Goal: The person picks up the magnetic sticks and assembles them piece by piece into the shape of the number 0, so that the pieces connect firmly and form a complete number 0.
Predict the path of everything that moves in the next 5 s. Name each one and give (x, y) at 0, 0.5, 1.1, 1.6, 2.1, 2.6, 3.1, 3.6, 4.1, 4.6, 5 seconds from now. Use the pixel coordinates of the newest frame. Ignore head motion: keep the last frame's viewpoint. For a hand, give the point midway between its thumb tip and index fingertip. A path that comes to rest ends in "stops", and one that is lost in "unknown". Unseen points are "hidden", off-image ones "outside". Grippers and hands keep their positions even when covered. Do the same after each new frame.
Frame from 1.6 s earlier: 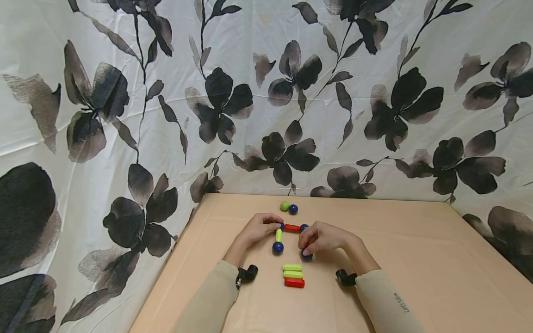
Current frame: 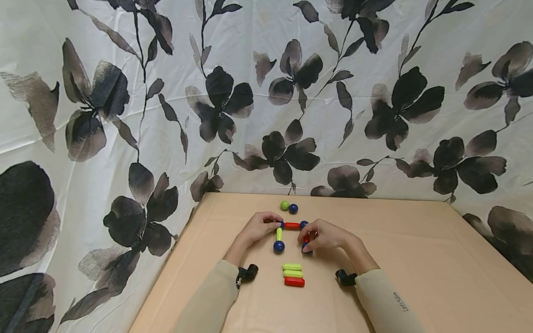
lime green magnetic stick: (292, 266) (292, 266) (292, 266) (292, 266) (292, 266) (292, 266) (297, 264) (295, 257) (292, 255) (290, 243) (289, 233)
left hand: (280, 223) (280, 223) (280, 224) (280, 224) (281, 220) (292, 247) (295, 265) (298, 263) (294, 264) (300, 242) (297, 227)
right hand: (300, 248) (302, 228) (303, 225) stops

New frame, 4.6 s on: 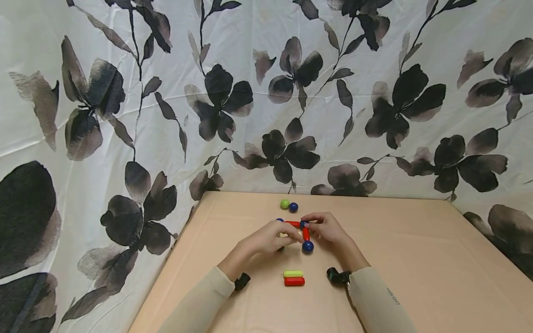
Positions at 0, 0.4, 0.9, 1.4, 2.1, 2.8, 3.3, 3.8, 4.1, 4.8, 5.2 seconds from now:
lime green magnetic stick: (289, 245) (288, 234) (287, 236) (278, 256) stops
left hand: (299, 244) (296, 228) (290, 239) (279, 263) (282, 263) (282, 262) (282, 221) stops
right hand: (303, 223) (303, 223) (303, 224) (303, 224) (305, 223) (303, 222) (303, 221) (304, 221) (304, 221) (300, 232) (294, 253)

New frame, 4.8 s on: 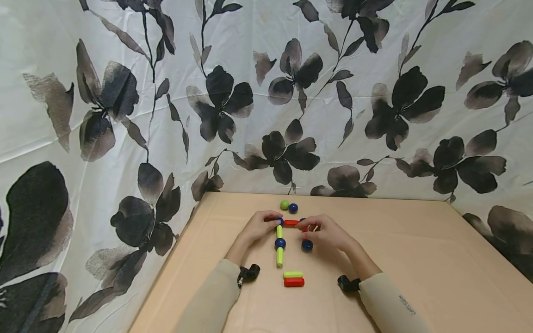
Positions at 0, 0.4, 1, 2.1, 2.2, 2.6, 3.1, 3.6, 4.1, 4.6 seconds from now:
lime green magnetic stick: (292, 275) (292, 275) (293, 274) (290, 264) (289, 261) (295, 256) (303, 251) (309, 255) (309, 257) (308, 259)
right hand: (298, 233) (292, 254) (288, 274) (289, 268) (289, 265) (288, 257) (298, 257) (305, 262) stops

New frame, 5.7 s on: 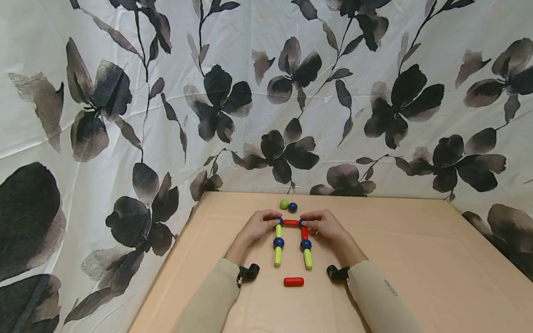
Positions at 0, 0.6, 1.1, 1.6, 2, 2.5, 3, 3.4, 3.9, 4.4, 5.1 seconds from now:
lime green magnetic ball: (284, 204) (284, 204) (285, 204) (283, 206) (278, 205) (271, 207) (276, 223) (279, 250) (279, 268) (276, 271) (276, 272)
left hand: (278, 219) (279, 210) (283, 201) (284, 207) (281, 203) (273, 204) (278, 222) (282, 254) (280, 276) (275, 281) (287, 250)

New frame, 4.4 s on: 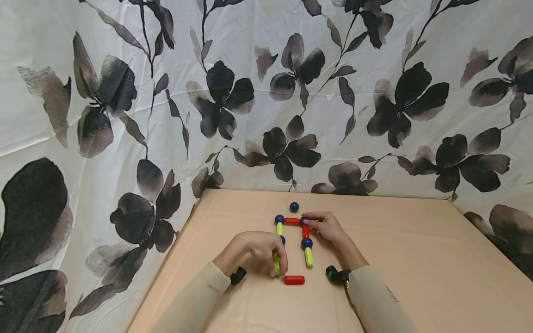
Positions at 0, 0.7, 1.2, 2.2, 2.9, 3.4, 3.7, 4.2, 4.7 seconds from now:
blue magnetic ball: (294, 207) (294, 207) (294, 207) (294, 207) (294, 207) (298, 204) (301, 206) (303, 219) (307, 245)
left hand: (277, 278) (289, 248) (282, 214) stops
right hand: (303, 220) (302, 219) (302, 219) (301, 205) (289, 208) (292, 205) (294, 208) (299, 221) (303, 247)

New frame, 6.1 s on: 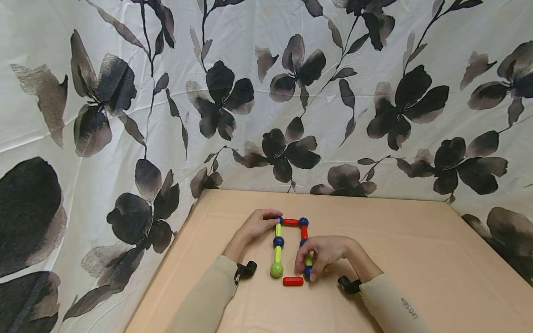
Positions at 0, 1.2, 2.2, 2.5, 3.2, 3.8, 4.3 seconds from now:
left hand: (279, 218) (279, 218) (279, 219) (279, 218) (279, 218) (286, 239) (284, 242)
right hand: (303, 277) (292, 287) (291, 279) (292, 279) (298, 237) (298, 244) (299, 243)

